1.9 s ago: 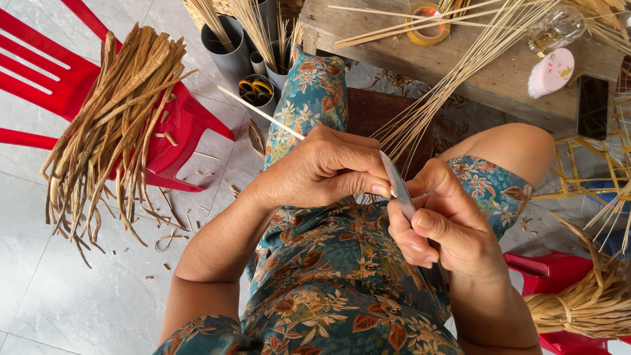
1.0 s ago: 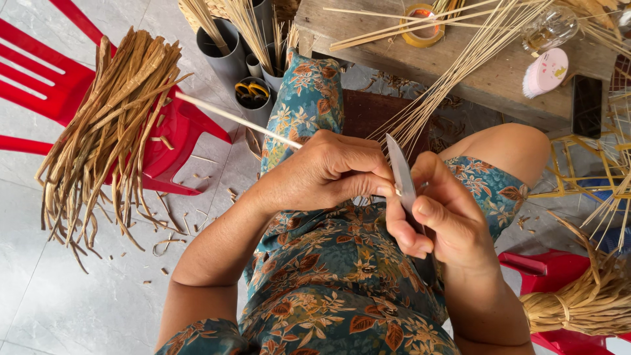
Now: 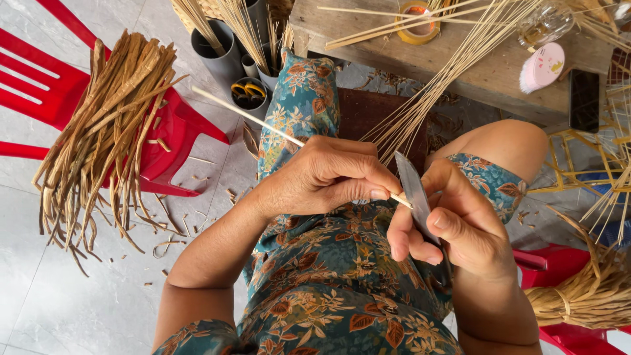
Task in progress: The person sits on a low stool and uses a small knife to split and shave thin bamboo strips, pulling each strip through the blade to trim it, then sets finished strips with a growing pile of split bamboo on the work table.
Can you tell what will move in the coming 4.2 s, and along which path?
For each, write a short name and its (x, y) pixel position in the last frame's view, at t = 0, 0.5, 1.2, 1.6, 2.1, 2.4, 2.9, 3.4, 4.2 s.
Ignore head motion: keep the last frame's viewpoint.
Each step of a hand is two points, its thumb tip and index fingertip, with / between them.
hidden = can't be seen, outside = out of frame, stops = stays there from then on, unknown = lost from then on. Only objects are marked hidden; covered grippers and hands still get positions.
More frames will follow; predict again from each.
small knife with black handle: (425, 222) (417, 232) (418, 241) (422, 241) (424, 241) (424, 243) (419, 236) (414, 226) (424, 236)
long pale bamboo strip: (300, 144) (306, 131) (302, 140) (299, 141) (302, 140) (309, 142) (307, 142) (298, 138) (305, 141)
left hand: (384, 197)/(395, 190) (378, 217)/(388, 200) (373, 220)/(385, 211) (380, 223)/(387, 212) (382, 220)/(392, 209) (384, 220)/(392, 209) (382, 215)/(389, 206) (386, 212)/(386, 199) (388, 217)/(389, 206)
right hand: (444, 214)/(419, 195) (434, 221)/(410, 213) (434, 241)/(406, 220) (435, 238)/(408, 220) (438, 240)/(409, 221) (441, 242)/(410, 220) (429, 235)/(406, 213) (423, 224)/(407, 207) (439, 237)/(411, 216)

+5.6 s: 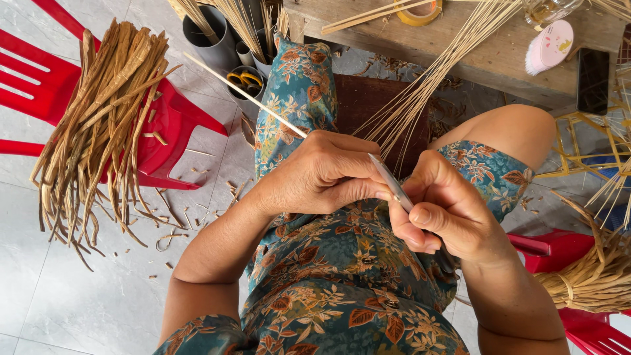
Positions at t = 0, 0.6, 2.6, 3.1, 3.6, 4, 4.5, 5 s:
small knife with black handle: (412, 210) (417, 204) hidden hidden (488, 281) (539, 140) (416, 227) (432, 183)
long pale bamboo strip: (294, 128) (295, 150) (306, 208) (312, 220) (311, 255) (368, 191) (398, 191) (409, 166)
thin flexible bamboo sliver: hidden hidden hidden hidden hidden (374, 258) (397, 259) (404, 248)
left hand: (387, 201)/(391, 188) (384, 194)/(389, 181) (362, 309)/(374, 302) (328, 310)/(351, 314) (344, 289)/(349, 269) (328, 193)/(330, 185) (353, 189)/(352, 182) (330, 161)/(331, 156)
right hand: (421, 209)/(409, 200) (433, 199)/(410, 188) unknown

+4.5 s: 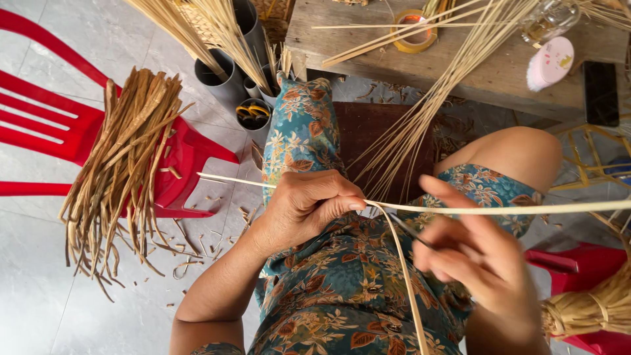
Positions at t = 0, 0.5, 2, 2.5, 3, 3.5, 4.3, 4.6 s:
small knife with black handle: (426, 243) (440, 197) (439, 152) (408, 140) (412, 135) (467, 42) (509, 28) (531, 22)
long pale bamboo strip: (404, 207) (414, 182) (433, 121) (421, 112) (437, 104) (392, 138) (418, 115) (417, 104)
thin flexible bamboo sliver: (407, 276) (420, 268) (421, 240) (418, 244) (446, 235) (452, 184) (375, 277) (364, 293)
left hand: (359, 207)/(359, 200) (337, 181)/(337, 176) (377, 122)/(379, 122) (352, 109)/(355, 110) (377, 96)/(379, 95) (389, 91)/(395, 89) (391, 143)/(401, 150) (354, 158)/(363, 167)
right hand: (442, 253)/(441, 188) (458, 204)/(428, 179) (441, 143)/(425, 111) (415, 127)/(396, 111) (411, 119)/(401, 94) (466, 52)/(475, 17) (499, 35)/outside (523, 18)/outside

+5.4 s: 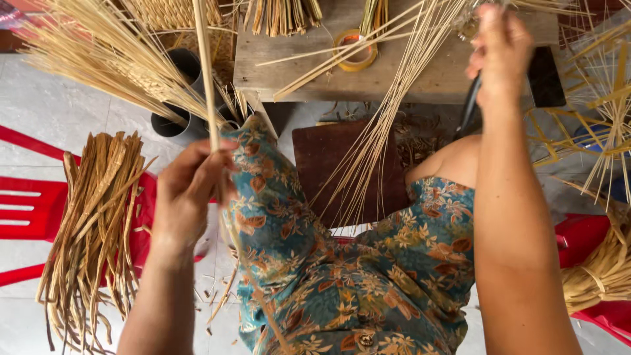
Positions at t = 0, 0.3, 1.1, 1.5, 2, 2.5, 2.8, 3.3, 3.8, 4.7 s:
small knife with black handle: (481, 74) (432, 78) (475, 84) (460, 92) (422, 84) (445, 69) (342, 179) (370, 212) (358, 214) (358, 219)
long pale bamboo strip: (211, 113) (330, 131) (433, 116) (423, 116) (390, 112) (344, 118) (293, 204) (292, 212) (262, 252) (263, 248)
thin flexible bamboo sliver: (251, 276) (294, 172) (353, 102) (357, 92) stops
left hand: (218, 159)/(234, 151) (328, 102)/(337, 97) (358, 111)/(365, 102) (355, 106)/(354, 99) (378, 160)/(386, 149) (226, 236)/(236, 224) (261, 206)/(256, 183) (323, 187)/(325, 172) (334, 199)/(332, 183) (336, 200)/(334, 185)
right hand: (493, 9)/(481, 16) (416, 57)/(405, 61) (450, 67)/(448, 67) (438, 70)/(437, 70) (403, 62)/(403, 66) (430, 42)/(428, 46) (314, 177)/(313, 179) (386, 186)/(332, 183) (371, 210)/(345, 168) (371, 215)/(347, 175)

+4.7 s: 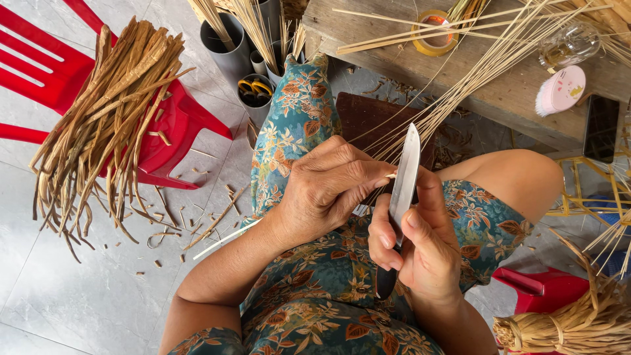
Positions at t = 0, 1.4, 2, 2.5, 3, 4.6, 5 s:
small knife with black handle: (398, 212) (381, 210) (376, 192) (355, 191) (379, 182) (384, 188) (398, 175)
long pale bamboo strip: (294, 207) (371, 160) (395, 128) (440, 86) (442, 97) (383, 101) (413, 107)
thin pale bamboo sliver: hidden hidden hidden hidden hidden (389, 86) (411, 96)
left hand: (383, 186)/(390, 171) (402, 159)/(395, 144) (412, 143)/(418, 105) (434, 89)/(436, 87) (402, 123)/(401, 117) (406, 14)/(399, 20) (413, 113)/(417, 111)
right hand: (416, 213)/(401, 166) (395, 183)/(382, 156) (384, 165)/(372, 142) (357, 169)/(346, 149) (385, 155)/(375, 134) (384, 163)/(371, 158) (384, 163)/(382, 163)

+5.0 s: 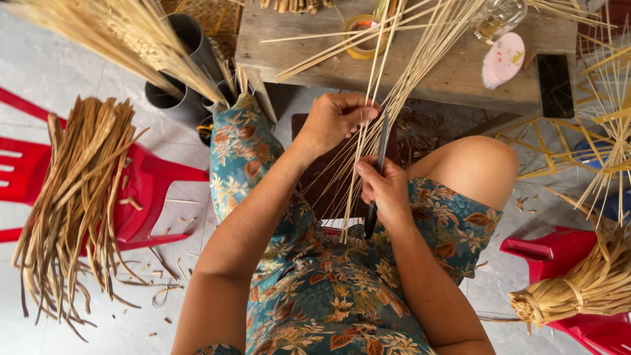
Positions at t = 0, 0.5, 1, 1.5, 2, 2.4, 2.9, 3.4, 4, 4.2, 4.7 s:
small knife with black handle: (378, 173) (419, 192) (379, 188) (359, 185) (373, 144) (403, 162) (398, 171) (390, 167) stops
long pale bamboo strip: (373, 104) (446, 134) (365, 121) (295, 98) (287, 119) (336, 133) (331, 128) (316, 122) stops
thin pale bamboo sliver: (368, 94) (381, 112) hidden hidden hidden hidden hidden hidden hidden hidden hidden
left hand: (374, 110)/(377, 107) (380, 137)/(379, 127) (371, 127)/(371, 110) outside (297, 100)/(295, 39) (344, 141)/(371, 99) (342, 144)/(375, 107) (346, 147)/(373, 109) stops
right hand: (360, 164)/(360, 164) (412, 173)/(407, 176) (365, 180)/(363, 179) (341, 183)/(342, 188) (371, 130)/(354, 117) (425, 167)/(406, 96) (420, 173)/(398, 106) (413, 172)/(402, 106) (410, 170)/(397, 115) (410, 169)/(397, 117) (409, 166)/(396, 120)

